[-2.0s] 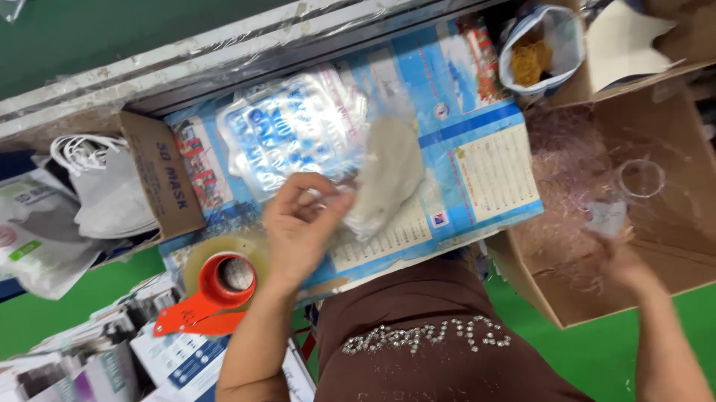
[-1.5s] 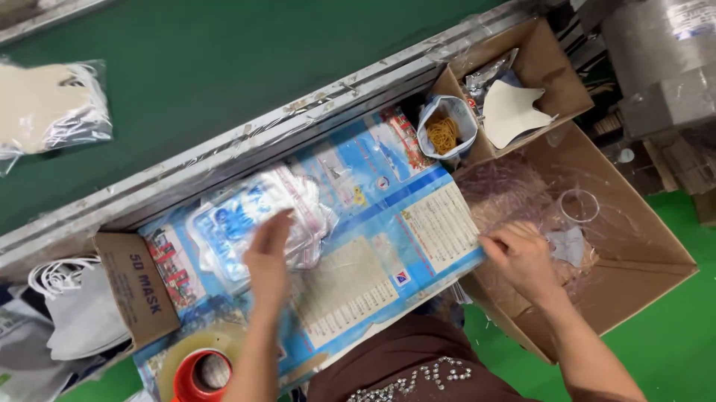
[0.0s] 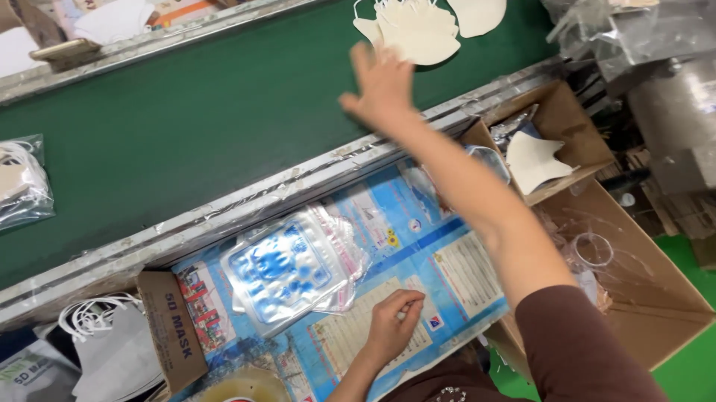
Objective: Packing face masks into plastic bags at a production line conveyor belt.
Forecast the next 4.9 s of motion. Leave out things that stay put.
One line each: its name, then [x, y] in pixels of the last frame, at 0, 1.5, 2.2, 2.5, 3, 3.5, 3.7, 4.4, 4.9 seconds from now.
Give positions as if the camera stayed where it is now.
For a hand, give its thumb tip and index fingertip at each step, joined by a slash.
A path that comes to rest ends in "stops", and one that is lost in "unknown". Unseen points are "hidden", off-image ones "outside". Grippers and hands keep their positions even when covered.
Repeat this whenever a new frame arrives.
stack of cream face masks: [416, 31] [438, 321] [396, 345] [402, 343] [374, 234] [346, 250] [361, 262] [371, 320] [375, 298]
clear plastic bag: hidden hidden hidden hidden [273, 262] [269, 266] [345, 318] [374, 331] [377, 297]
left hand: [420, 304]/[421, 298] [294, 337]/[349, 308] [388, 340]/[380, 319] [390, 345]/[388, 309] [309, 268]/[300, 254] [299, 268]/[296, 265] [338, 296]/[335, 286] [391, 341]/[380, 304] [358, 306]/[358, 307]
right hand: [345, 102]/[360, 42] [405, 317]/[389, 296] [391, 326]/[380, 299] [395, 321]/[381, 302] [366, 265]/[357, 255] [345, 270]/[343, 248] [358, 280]/[350, 260] [401, 330]/[381, 319] [399, 288]/[400, 240]

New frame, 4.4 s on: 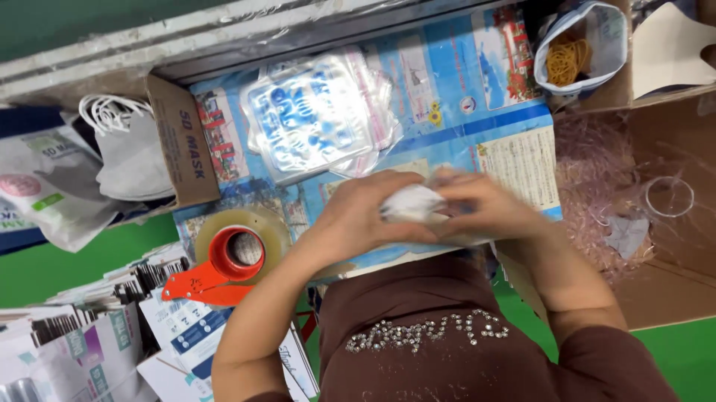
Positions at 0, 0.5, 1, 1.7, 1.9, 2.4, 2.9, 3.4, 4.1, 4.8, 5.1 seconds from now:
stack of cream face masks: [416, 210] [428, 185] [426, 234] [434, 223] [449, 228] [462, 264] [448, 256] outside outside stops
clear plastic bag: [414, 221] [430, 183] [422, 223] [428, 214] [445, 219] [455, 259] [441, 253] outside outside stops
left hand: [431, 239]/[433, 195] [404, 186]/[403, 185] [410, 214]/[407, 171] [407, 211]/[404, 169] [414, 199]/[428, 180] [404, 221]/[425, 207] [382, 245]/[385, 239] [250, 35]/[223, 13] [465, 182]/[471, 176] stops
right hand: [442, 225]/[424, 206] [462, 183]/[498, 125] [461, 173]/[465, 157] [684, 155]/[677, 165] [635, 216]/[635, 222] [488, 224]/[481, 210] [488, 236]/[488, 222] [487, 163]/[489, 148] [475, 138]/[477, 129] [473, 143]/[475, 133] [472, 143]/[475, 133]

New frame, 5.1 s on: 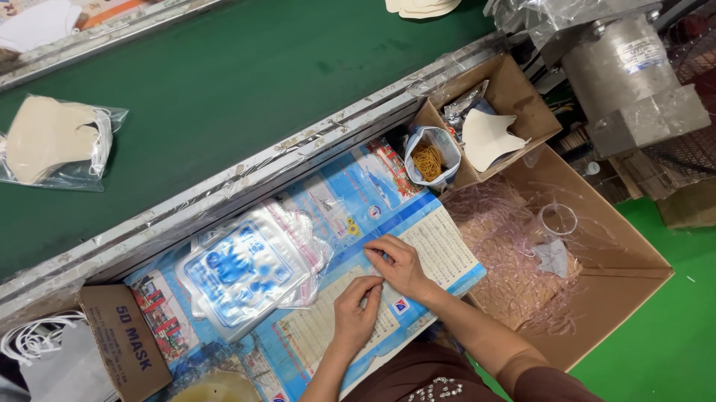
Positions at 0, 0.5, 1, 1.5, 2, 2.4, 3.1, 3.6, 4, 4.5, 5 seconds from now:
stack of cream face masks: [423, 7] [423, 7] [423, 7] [301, 30] [321, 280] [410, 252] [353, 322] [363, 331] [384, 356] [292, 223] [334, 261]
clear plastic bag: hidden hidden hidden hidden hidden hidden hidden hidden hidden [220, 275] [312, 318]
left hand: [379, 287]/[381, 279] [376, 286]/[379, 279] [380, 287]/[381, 282] [378, 286]/[377, 279] [324, 300]/[300, 276] [235, 341]/[298, 298] [342, 327]/[332, 301] [363, 343]/[356, 316] [357, 344]/[360, 315] [257, 250]/[250, 247] [311, 305]/[306, 296]
right hand: [368, 253]/[367, 245] [368, 252]/[366, 243] [287, 86]/[292, 8] [328, 44]/[319, 23] [352, 294]/[331, 256] [375, 320]/[355, 286] [354, 319]/[339, 289] [358, 316]/[345, 287] [366, 330]/[342, 298] [293, 249]/[290, 235] [335, 287]/[330, 275]

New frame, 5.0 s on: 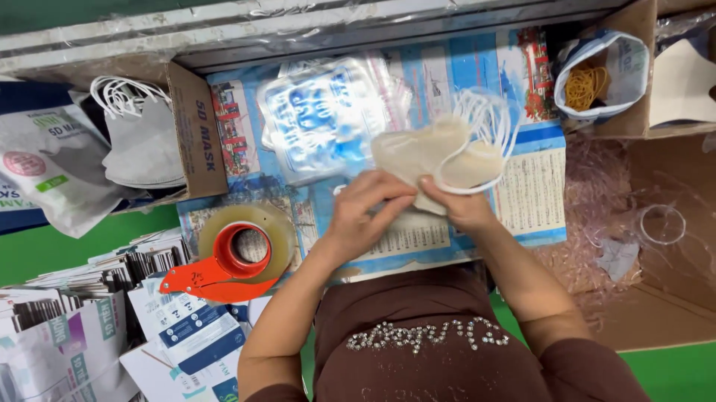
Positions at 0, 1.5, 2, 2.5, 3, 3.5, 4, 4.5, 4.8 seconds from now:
stack of cream face masks: [439, 159] [430, 203] [443, 271] [447, 240] [532, 271] [503, 288] [493, 236] outside outside
clear plastic bag: [392, 207] [437, 205] [441, 261] [447, 233] [552, 261] [506, 286] [492, 236] outside outside
left hand: [407, 199]/[407, 188] [418, 219]/[390, 213] [426, 237]/[419, 175] [415, 224]/[423, 186] [441, 225]/[461, 205] [386, 244]/[398, 252] [390, 209]/[391, 200] [422, 158]/[427, 145] [461, 206]/[464, 198]
right hand: [425, 186]/[423, 169] [473, 210]/[478, 202] [430, 194]/[431, 173] outside [524, 242]/[521, 207] [510, 244]/[501, 244] [538, 173]/[548, 153] [474, 175]/[473, 164] [476, 13]/outside

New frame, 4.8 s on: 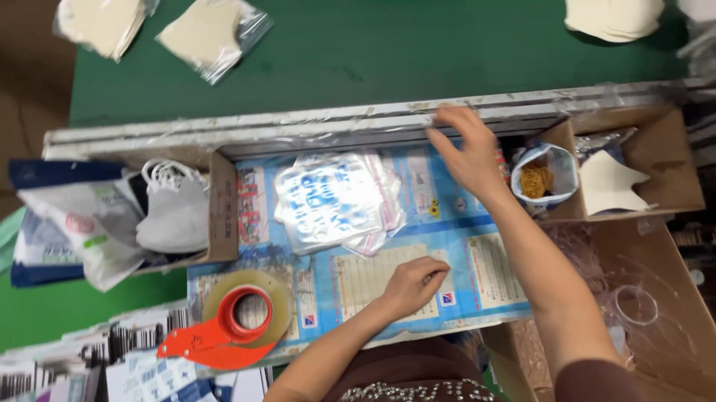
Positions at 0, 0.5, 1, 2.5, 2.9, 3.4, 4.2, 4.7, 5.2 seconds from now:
stack of cream face masks: [612, 18] [612, 18] [612, 18] [401, 258] [419, 260] [400, 277] [411, 291] [398, 295] [391, 176]
left hand: [444, 274]/[446, 268] [447, 276]/[450, 271] [447, 276]/[450, 271] [394, 284]/[376, 239] [350, 289]/[381, 260] [389, 300]/[387, 270] [406, 320]/[414, 290] [391, 305]/[402, 279] [349, 198]/[337, 186]
right hand: [431, 132]/[436, 114] [421, 100]/[428, 82] [419, 104]/[425, 87] [400, 286]/[403, 237] [428, 294]/[426, 257] [402, 286]/[399, 260] [407, 297]/[399, 266] [405, 297]/[396, 269] [384, 201]/[382, 196]

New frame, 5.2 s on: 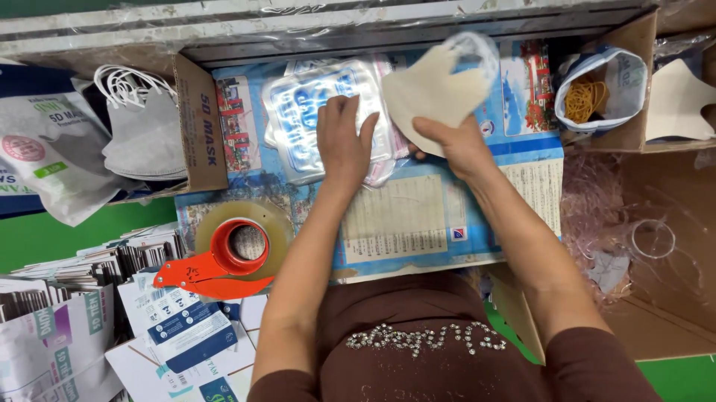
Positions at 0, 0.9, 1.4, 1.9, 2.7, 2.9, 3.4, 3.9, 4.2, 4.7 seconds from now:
stack of cream face masks: [436, 94] [455, 190] [425, 245] [423, 218] [438, 259] [432, 243] [473, 274] [459, 292] [459, 267] outside
clear plastic bag: [322, 117] [399, 226] [422, 252] [425, 209] [434, 243] [426, 233] [469, 262] [452, 288] [456, 264] outside
left hand: [374, 117]/[360, 99] [403, 211]/[380, 167] [438, 256]/[430, 224] [413, 218]/[409, 210] [422, 235]/[415, 180] [407, 227]/[411, 192] [443, 240]/[458, 220] [386, 255]/[399, 260] [412, 256]/[414, 255] [255, 27]/[224, 5]
right hand: [418, 123]/[414, 114] [429, 226]/[433, 210] [444, 256]/[433, 242] [501, 201]/[514, 192] [477, 180]/[481, 169] [632, 205]/[634, 197] [506, 251]/[502, 226] [510, 251]/[498, 251] [493, 242]/[504, 231] [588, 259]/[591, 249]

